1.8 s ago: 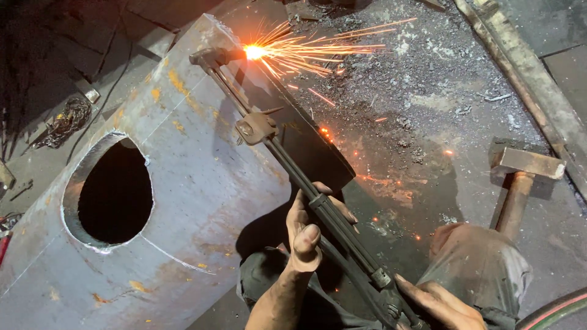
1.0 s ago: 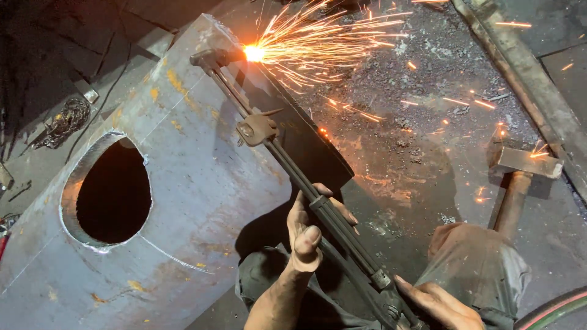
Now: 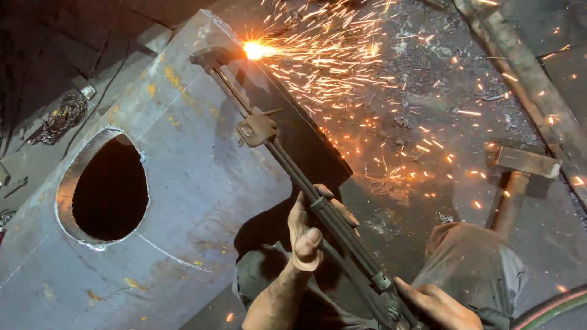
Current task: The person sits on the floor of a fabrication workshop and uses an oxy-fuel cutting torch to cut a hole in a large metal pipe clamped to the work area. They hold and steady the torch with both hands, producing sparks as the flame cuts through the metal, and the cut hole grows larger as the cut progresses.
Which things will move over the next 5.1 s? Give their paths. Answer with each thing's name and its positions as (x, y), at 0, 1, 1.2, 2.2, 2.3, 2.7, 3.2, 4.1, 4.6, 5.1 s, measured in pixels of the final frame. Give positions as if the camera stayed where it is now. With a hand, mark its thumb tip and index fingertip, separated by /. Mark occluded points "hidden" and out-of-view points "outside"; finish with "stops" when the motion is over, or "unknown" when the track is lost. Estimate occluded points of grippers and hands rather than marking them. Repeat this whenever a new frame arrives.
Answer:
oxy-fuel cutting torch: (304, 184) (303, 188) (304, 189) (307, 196) (306, 195) (307, 199) (305, 199) (304, 202) stops
left hand: (316, 233)/(329, 192) (317, 238)/(330, 196) (317, 239)/(330, 197) (320, 244)/(333, 204) (322, 245)/(333, 205) (321, 248)/(333, 208) (318, 247)/(331, 207) (317, 253)/(329, 213) stops
right hand: (417, 320)/(402, 286) (421, 325)/(403, 294) (418, 326)/(402, 295) (409, 313)/(406, 327) outside/(400, 311) outside/(401, 308) outside/(409, 312) outside/(407, 310) stops

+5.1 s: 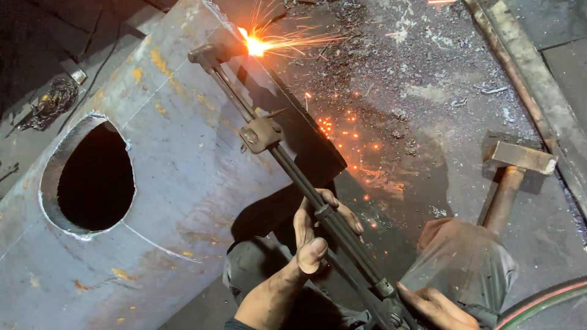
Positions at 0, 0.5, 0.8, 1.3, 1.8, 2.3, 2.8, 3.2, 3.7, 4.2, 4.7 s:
left hand: (323, 242)/(333, 200) (325, 244)/(334, 203) (324, 245)/(334, 204) (325, 246)/(333, 206) (326, 246)/(334, 205) (325, 250)/(333, 209) (329, 251)/(336, 208) (326, 251)/(334, 211) (326, 251)/(333, 211) (326, 252)/(333, 212) (328, 256)/(333, 215)
right hand: (422, 315)/(403, 288) (424, 317)/(406, 292) (424, 319)/(405, 294) (422, 319)/(407, 294) (421, 323)/(408, 296) (421, 328)/(406, 299) outside/(407, 301) (424, 327)/(406, 301) (423, 325)/(407, 300) (428, 318)/(406, 298) (429, 321)/(409, 302)

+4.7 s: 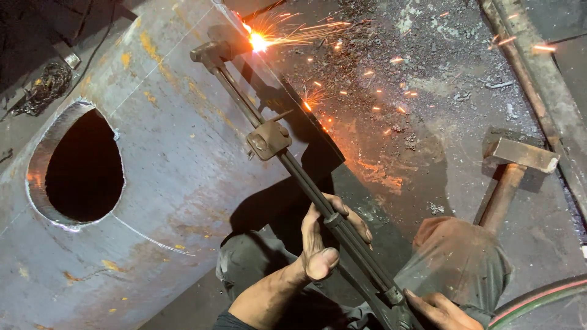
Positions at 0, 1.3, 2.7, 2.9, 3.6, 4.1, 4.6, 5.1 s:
oxy-fuel cutting torch: (313, 192) (316, 195) (320, 198) (319, 198) stops
left hand: (335, 251)/(341, 209) (336, 256)/(341, 215) (342, 259)/(348, 218) (346, 261)/(349, 217) (346, 263)/(349, 220) stops
right hand: (431, 317)/(412, 297) (435, 315)/(410, 295) (436, 317)/(413, 300) (433, 318)/(410, 301) (422, 304)/(415, 302) (421, 308)/(419, 316) (442, 321)/(417, 300) (444, 324)/(420, 301)

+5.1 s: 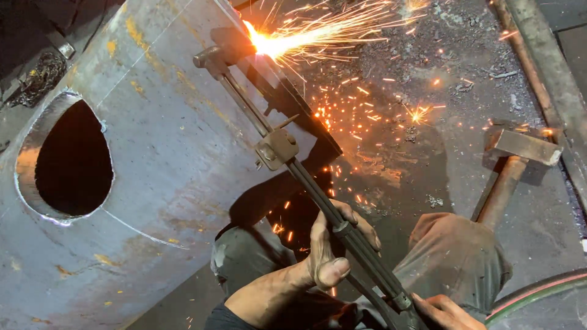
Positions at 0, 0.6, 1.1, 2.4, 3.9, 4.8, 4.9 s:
oxy-fuel cutting torch: (320, 199) (322, 201) (321, 203) (323, 212) (325, 218) stops
left hand: (346, 262)/(349, 217) (347, 265)/(352, 220) (347, 264)/(351, 221) (349, 271)/(353, 226) (349, 276)/(355, 231) (344, 275)/(349, 232) (345, 278)/(349, 233)
right hand: (440, 323)/(416, 300) (436, 322)/(412, 303) (438, 327)/(415, 306) outside/(414, 317) (417, 327)/outside outside/(413, 323) outside/(403, 322)

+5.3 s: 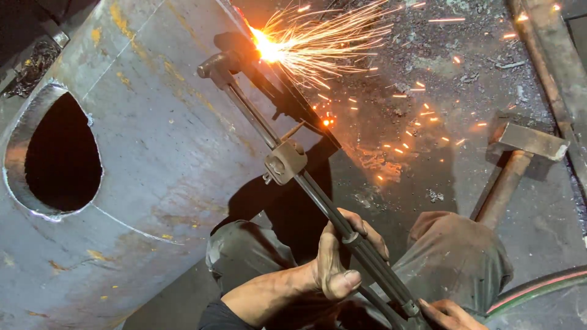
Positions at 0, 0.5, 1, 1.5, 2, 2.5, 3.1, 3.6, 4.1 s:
right hand: (439, 317)/(414, 301) (435, 325)/(415, 307) (437, 326)/(415, 309) (439, 329)/(417, 308) (433, 325)/(411, 307) (418, 325)/(406, 306) (433, 327)/(410, 310) (426, 326)/(409, 309) (411, 310)/(405, 304)

